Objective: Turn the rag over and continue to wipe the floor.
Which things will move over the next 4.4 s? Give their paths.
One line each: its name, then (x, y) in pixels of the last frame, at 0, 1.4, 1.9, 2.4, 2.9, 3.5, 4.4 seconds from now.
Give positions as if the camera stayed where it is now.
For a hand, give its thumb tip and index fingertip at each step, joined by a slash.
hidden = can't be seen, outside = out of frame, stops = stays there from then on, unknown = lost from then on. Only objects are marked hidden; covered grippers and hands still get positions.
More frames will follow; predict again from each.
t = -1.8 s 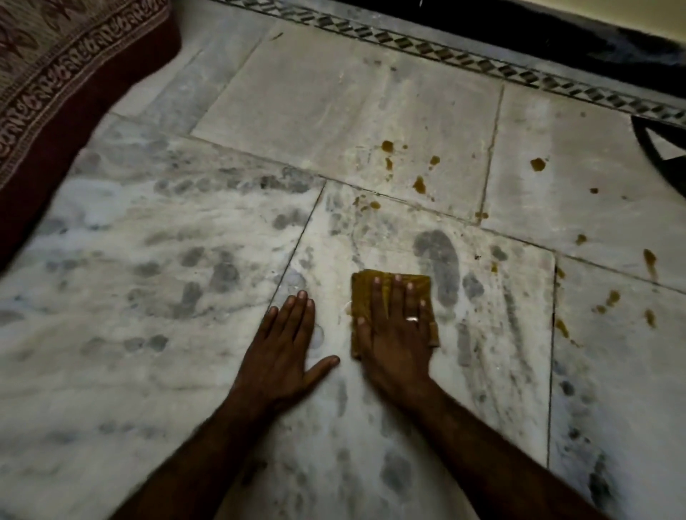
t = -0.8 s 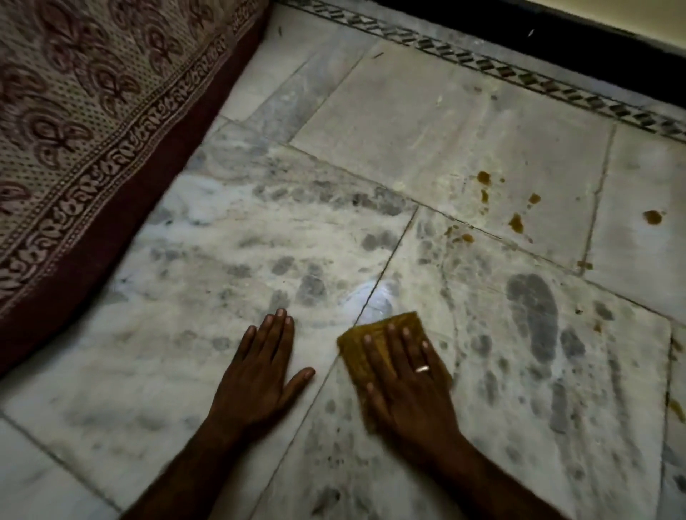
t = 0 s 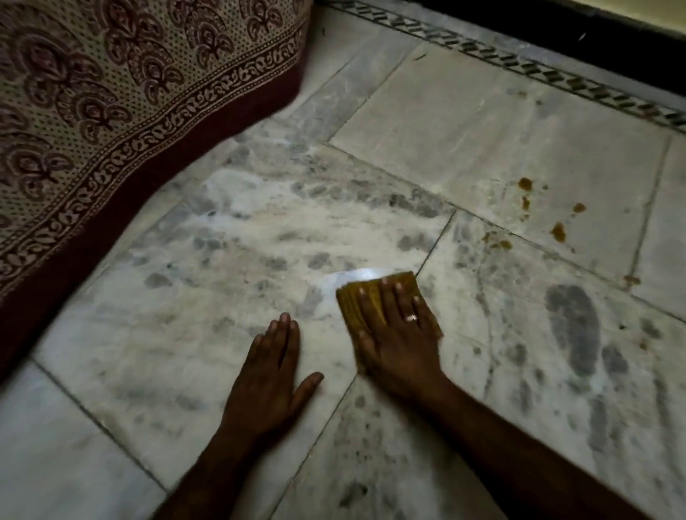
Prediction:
mustard yellow rag: (388, 317) (526, 252) (543, 341) (522, 331) (643, 356) (674, 377) outside
left hand: (317, 370)/(292, 324) (454, 305)/(429, 275) (459, 310)/(432, 272) (454, 311)/(431, 274) (538, 353)/(504, 318) (587, 372)/(564, 323) (657, 417)/(616, 371)
right hand: (364, 329)/(367, 291) (502, 249)/(516, 217) (525, 351)/(521, 318) (500, 341)/(510, 302) (614, 348)/(636, 320) (641, 366)/(666, 339) (676, 464)/outside

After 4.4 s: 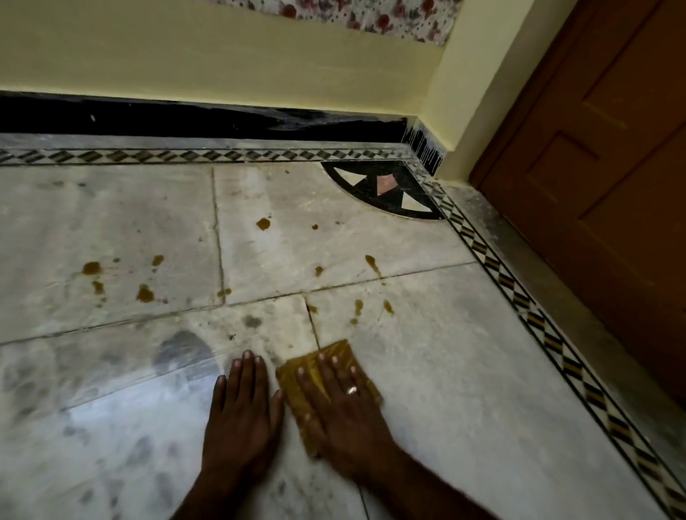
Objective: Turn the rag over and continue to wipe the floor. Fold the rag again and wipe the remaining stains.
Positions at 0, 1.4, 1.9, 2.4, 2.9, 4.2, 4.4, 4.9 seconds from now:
mustard yellow rag: (327, 392) (349, 319) (318, 355) (372, 351) (365, 382) (370, 312) stops
left hand: (277, 391)/(255, 370) (313, 344)/(294, 323) (278, 370)/(261, 348) (308, 401)/(285, 371) (309, 402)/(284, 347) (330, 379)/(323, 298) (344, 351)/(331, 292) (372, 332)/(338, 313)
right hand: (309, 411)/(308, 369) (328, 325)/(330, 291) (295, 381)/(290, 346) (352, 352)/(358, 329) (392, 416)/(359, 362) (353, 340)/(349, 310) (395, 308)/(392, 304) (388, 304)/(387, 300)

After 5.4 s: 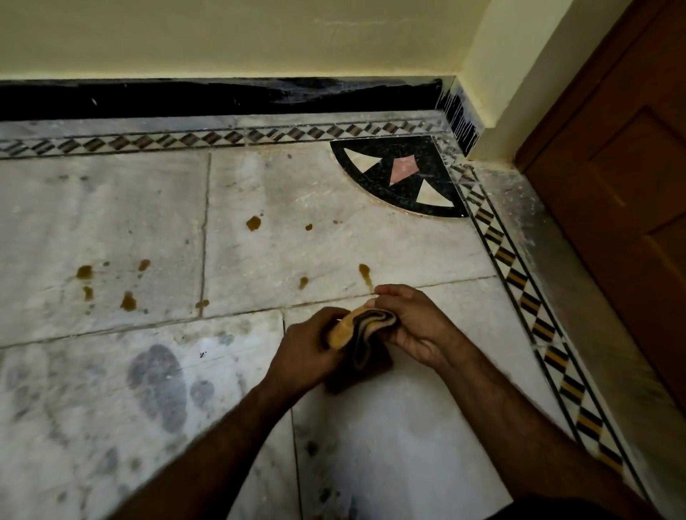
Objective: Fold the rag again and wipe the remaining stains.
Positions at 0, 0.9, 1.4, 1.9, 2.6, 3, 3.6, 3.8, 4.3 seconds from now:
mustard yellow rag: (359, 341) (362, 309) (350, 318) (325, 312) (355, 336) (364, 322) (361, 314) stops
left hand: (359, 340)/(354, 316) (346, 303)/(347, 286) (302, 269)/(319, 281) (270, 245)/(296, 250) (275, 281)/(323, 315) (309, 334)/(291, 276) (292, 302)/(278, 271) (298, 303)/(299, 282) (303, 307)/(293, 300)
right hand: (370, 301)/(372, 290) (409, 292)/(415, 261) (436, 274)/(423, 257) (369, 334)/(371, 298) (408, 276)/(427, 262) (427, 277)/(422, 262) (419, 307)/(414, 273) (419, 311)/(418, 272) (415, 291)/(417, 281)

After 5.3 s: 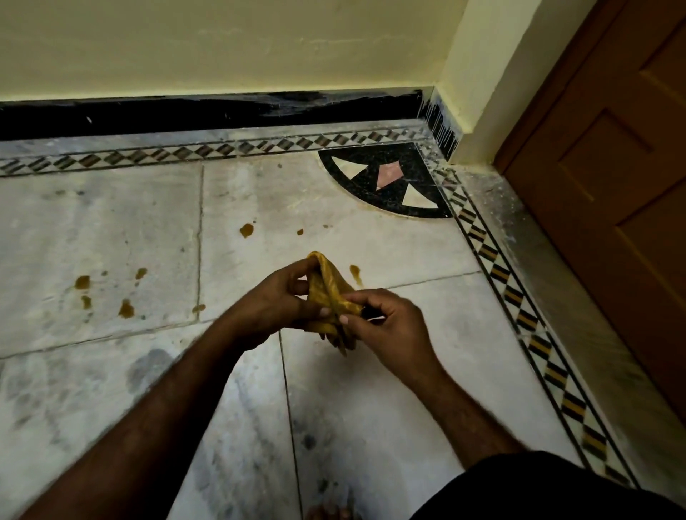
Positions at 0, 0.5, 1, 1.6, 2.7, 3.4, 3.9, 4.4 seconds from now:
mustard yellow rag: (332, 302) (338, 316) (354, 347) (378, 331) (376, 272) (368, 278) (323, 312) (322, 273)
left hand: (327, 311)/(334, 269) (332, 315)/(350, 274) (331, 333)/(346, 294) (338, 334)/(323, 303) (332, 332)/(317, 302) (292, 308)/(270, 282) (265, 314)/(250, 283) (282, 326)/(274, 293)
right hand: (343, 318)/(341, 298) (353, 312)/(363, 262) (377, 342)/(373, 336) (388, 302)/(399, 292) (351, 269)/(370, 253) (346, 278)/(360, 258) (307, 332)/(306, 302) (300, 285)/(307, 257)

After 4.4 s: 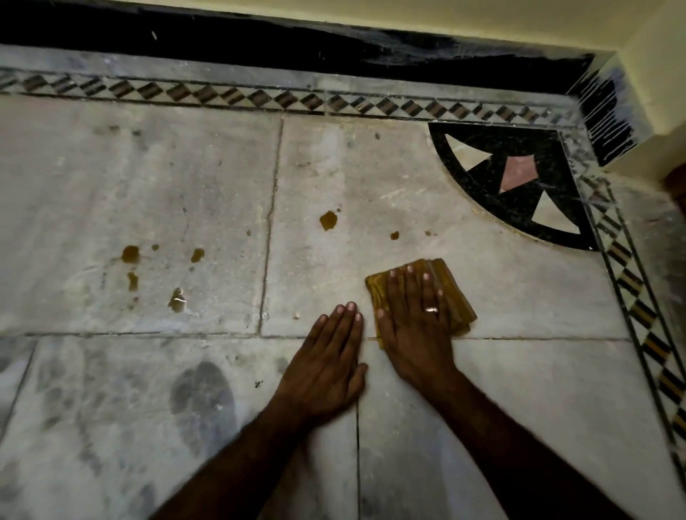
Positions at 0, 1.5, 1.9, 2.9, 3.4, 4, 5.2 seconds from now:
mustard yellow rag: (419, 301) (431, 283) (417, 235) (419, 232) (331, 227) (348, 240) (317, 280)
left hand: (359, 361)/(354, 314) (354, 301)/(341, 262) (354, 299)/(338, 261) (355, 301)/(337, 260) (337, 306)/(312, 274) (337, 316)/(302, 278) (236, 396)/(226, 331)
right hand: (388, 310)/(401, 274) (402, 300)/(408, 265) (382, 241)/(397, 212) (389, 237)/(400, 213) (305, 255)/(303, 238) (332, 259)/(324, 240) (290, 287)/(301, 250)

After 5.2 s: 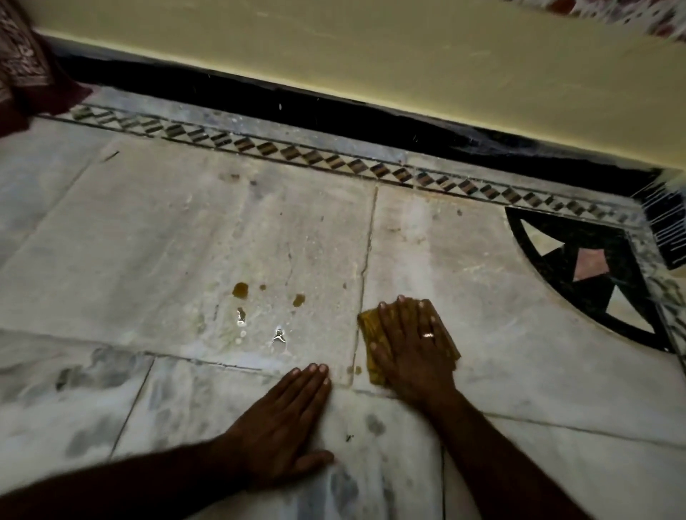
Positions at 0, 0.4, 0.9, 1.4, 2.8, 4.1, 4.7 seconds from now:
mustard yellow rag: (407, 341) (399, 402) (345, 425) (289, 376) (272, 316) (355, 265) (287, 323)
left hand: (329, 447)/(323, 378) (325, 444)/(315, 379) (271, 420)/(253, 366) (238, 392)/(224, 341) (183, 363)/(163, 326) (194, 370)/(182, 329) (192, 365)/(176, 327)
right hand: (382, 344)/(392, 310) (376, 408)/(383, 366) (317, 443)/(324, 394) (263, 387)/(273, 347) (246, 315)/(260, 282) (334, 254)/(353, 229) (267, 338)/(254, 310)

